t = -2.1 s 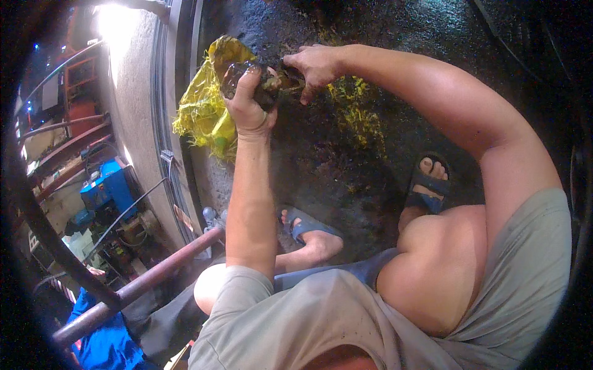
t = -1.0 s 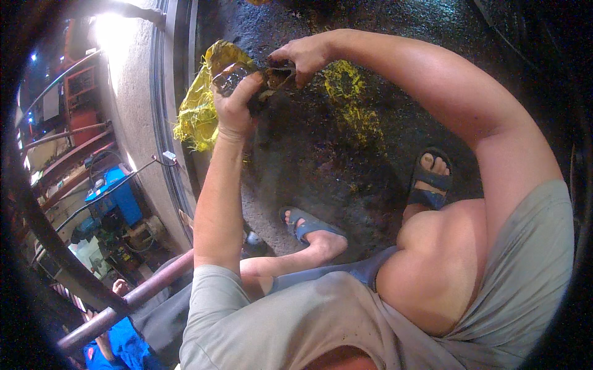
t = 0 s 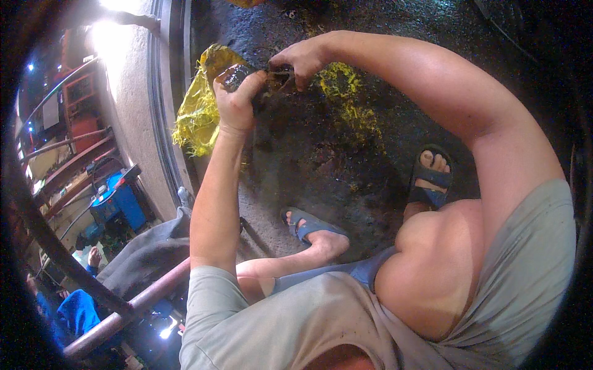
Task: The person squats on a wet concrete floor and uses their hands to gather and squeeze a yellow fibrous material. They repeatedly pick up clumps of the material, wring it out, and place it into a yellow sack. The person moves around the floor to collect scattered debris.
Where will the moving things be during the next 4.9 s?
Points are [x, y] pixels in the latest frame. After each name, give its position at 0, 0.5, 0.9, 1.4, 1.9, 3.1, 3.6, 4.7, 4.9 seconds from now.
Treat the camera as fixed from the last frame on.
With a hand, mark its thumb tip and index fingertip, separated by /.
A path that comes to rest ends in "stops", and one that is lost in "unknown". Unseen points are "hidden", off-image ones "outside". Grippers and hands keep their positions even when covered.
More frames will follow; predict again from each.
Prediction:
dark oily wad of rag: [241, 80] [246, 77] [247, 76] [247, 77] [266, 81] [263, 82] [256, 80] [252, 85] [251, 86]
dark hollow metal cylinder: [281, 76] [280, 77] [279, 79] [279, 81] [288, 78] [294, 81] [293, 81] [288, 83] [285, 85]
left hand: [260, 73]/[260, 74] [262, 70]/[263, 72] [266, 70]/[266, 70] [266, 72]/[264, 71] [262, 73]/[274, 57] [276, 75]/[259, 70] [271, 74]/[254, 63] [237, 59]/[241, 63] [233, 62]/[238, 63]
right hand: [302, 92]/[276, 79] [299, 95]/[272, 79] [297, 95]/[269, 78] [298, 97]/[269, 81] [303, 98]/[277, 80] [313, 98]/[292, 75] [312, 97]/[293, 73] [305, 99]/[284, 72] [301, 100]/[278, 75]

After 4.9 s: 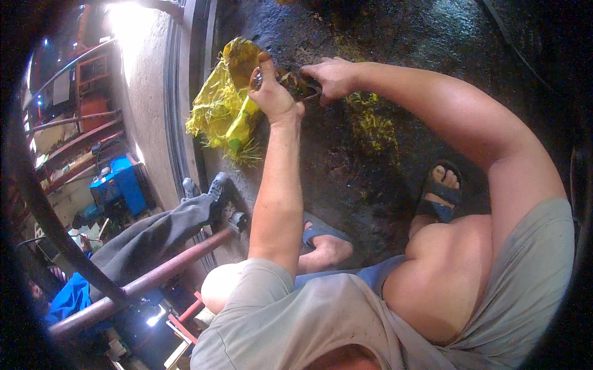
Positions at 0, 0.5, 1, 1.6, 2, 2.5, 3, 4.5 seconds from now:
dark oily wad of rag: [278, 81] [278, 80] [279, 76] [290, 83] [312, 77] [319, 78] [326, 84] [321, 104]
dark hollow metal cylinder: [309, 85] [307, 85] [320, 69] [350, 37] [353, 36] [344, 36] [344, 35] [344, 71]
left hand: [263, 55]/[267, 57] [261, 54]/[265, 55] [261, 68]/[266, 60] [300, 82]/[287, 77] [318, 88]/[312, 77] [325, 86]/[320, 74] [333, 105]/[333, 92] [318, 96]/[318, 87]
right hand: [323, 103]/[302, 75] [322, 102]/[299, 70] [336, 87]/[318, 56] [355, 52]/[345, 18] [356, 53]/[346, 19] [352, 53]/[341, 24] [351, 54]/[341, 22] [349, 85]/[339, 55]

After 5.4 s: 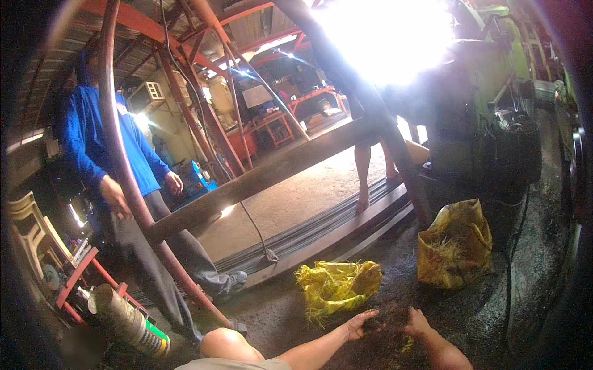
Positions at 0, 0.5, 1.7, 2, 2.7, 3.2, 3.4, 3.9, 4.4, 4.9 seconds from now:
dark oily wad of rag: [372, 325] [361, 339] [372, 328] [372, 317] [375, 305] [375, 305] [374, 304] [375, 307] stops
dark hollow metal cylinder: [400, 317] [412, 304] [405, 310] [402, 314] [390, 317] [381, 319] stops
left hand: [376, 313]/[381, 313] [376, 335]/[378, 335] [379, 318]/[383, 316] [375, 317]/[381, 311] [379, 307]/[381, 296] [377, 307]/[380, 297] [376, 303]/[380, 295] [376, 291]/[381, 298] [377, 294]/[378, 295] [381, 295]/[385, 295]
right hand: [393, 332]/[406, 310] [402, 315]/[417, 294] [401, 322]/[415, 301] [398, 325]/[408, 301] [385, 332]/[390, 312] [375, 332]/[383, 311] stops

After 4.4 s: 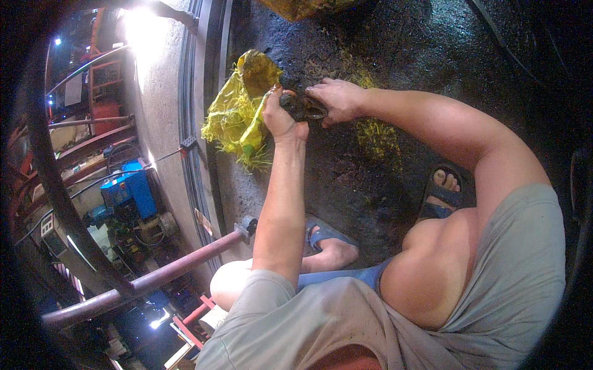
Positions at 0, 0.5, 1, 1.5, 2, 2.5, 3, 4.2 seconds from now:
dark oily wad of rag: [292, 105] [295, 103] [303, 104] [304, 99] [303, 98] [296, 100] [295, 98] [297, 93]
dark hollow metal cylinder: [315, 106] [314, 106] [319, 107] [327, 105] [327, 103] [325, 100] stops
left hand: [277, 89]/[280, 88] [281, 86]/[286, 81] [287, 87]/[291, 83] [293, 83]/[295, 80] [286, 82]/[288, 77] [298, 89]/[286, 82] [295, 83]/[288, 76] [289, 74]/[293, 76]

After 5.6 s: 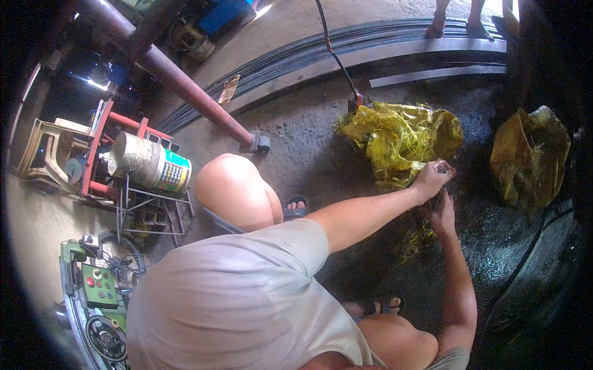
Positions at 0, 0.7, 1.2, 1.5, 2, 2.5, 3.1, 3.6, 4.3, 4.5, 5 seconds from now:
dark oily wad of rag: [443, 170] [428, 173] [427, 181] [431, 190] [426, 175] [432, 166] [436, 176] [419, 193] [428, 170] [419, 195] [423, 166]
dark hollow metal cylinder: [432, 205] [443, 201] [444, 200] [443, 205] [450, 194] [458, 218] [464, 206] [471, 206] [478, 209] [477, 209] [478, 203]
frayed bright yellow sack: [400, 141] [400, 141] [400, 141] [400, 141] [400, 141] [400, 141] [400, 141] [400, 141] [400, 141] [406, 139] [417, 119]
left hand: [453, 172]/[451, 174] [433, 156]/[431, 158] [434, 167]/[430, 171] [435, 170]/[436, 175] [432, 153]/[443, 158] [436, 145]/[431, 145] [447, 173]/[441, 170] [429, 190]/[419, 187] [439, 162]/[428, 167] [422, 176]/[415, 182] [433, 157]/[421, 154]
right hand: [424, 209]/[440, 187] [433, 208]/[449, 189] [437, 206]/[452, 189] [437, 208]/[454, 197] [437, 201]/[455, 190] [442, 222]/[470, 211] [449, 207]/[471, 195] [459, 205]/[480, 195] [467, 207]/[486, 198] [464, 207]/[485, 199] [467, 203]/[484, 195]

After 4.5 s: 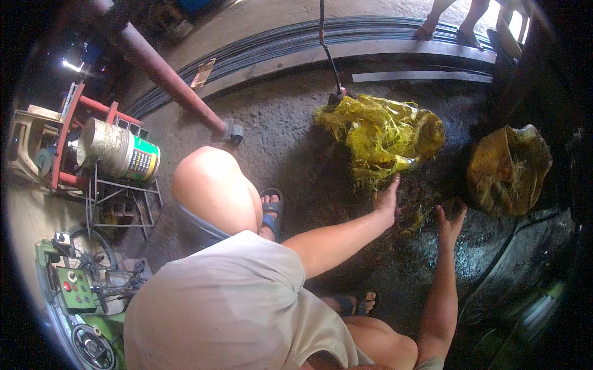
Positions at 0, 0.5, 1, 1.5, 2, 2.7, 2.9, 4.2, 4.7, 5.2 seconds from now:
dark oily wad of rag: [393, 192] [398, 165] [398, 172] [380, 187] [393, 180] [384, 179] [383, 196] [396, 197] [448, 178] [409, 192]
dark hollow metal cylinder: [451, 209] [452, 203] [450, 207] [449, 204] [447, 200] [448, 199] [448, 198] [461, 205] [472, 219] [468, 217]
frayed bright yellow sack: [383, 137] [396, 117] stops
left hand: [397, 174]/[389, 180] [410, 157]/[396, 151] [398, 152]/[397, 158] [380, 167]/[386, 172] [402, 178]/[402, 174] [387, 185]/[387, 175] [387, 202]/[389, 193] [384, 206]/[396, 203] [443, 190]/[450, 187] [401, 189]/[412, 192]
right hand: [438, 207]/[459, 199] [441, 202]/[459, 195] [440, 204]/[456, 196] [436, 203]/[459, 197] [435, 199]/[460, 194] [435, 199]/[461, 194] [436, 198]/[460, 193] [448, 201]/[469, 197] [462, 213]/[478, 213] [458, 211]/[477, 211]

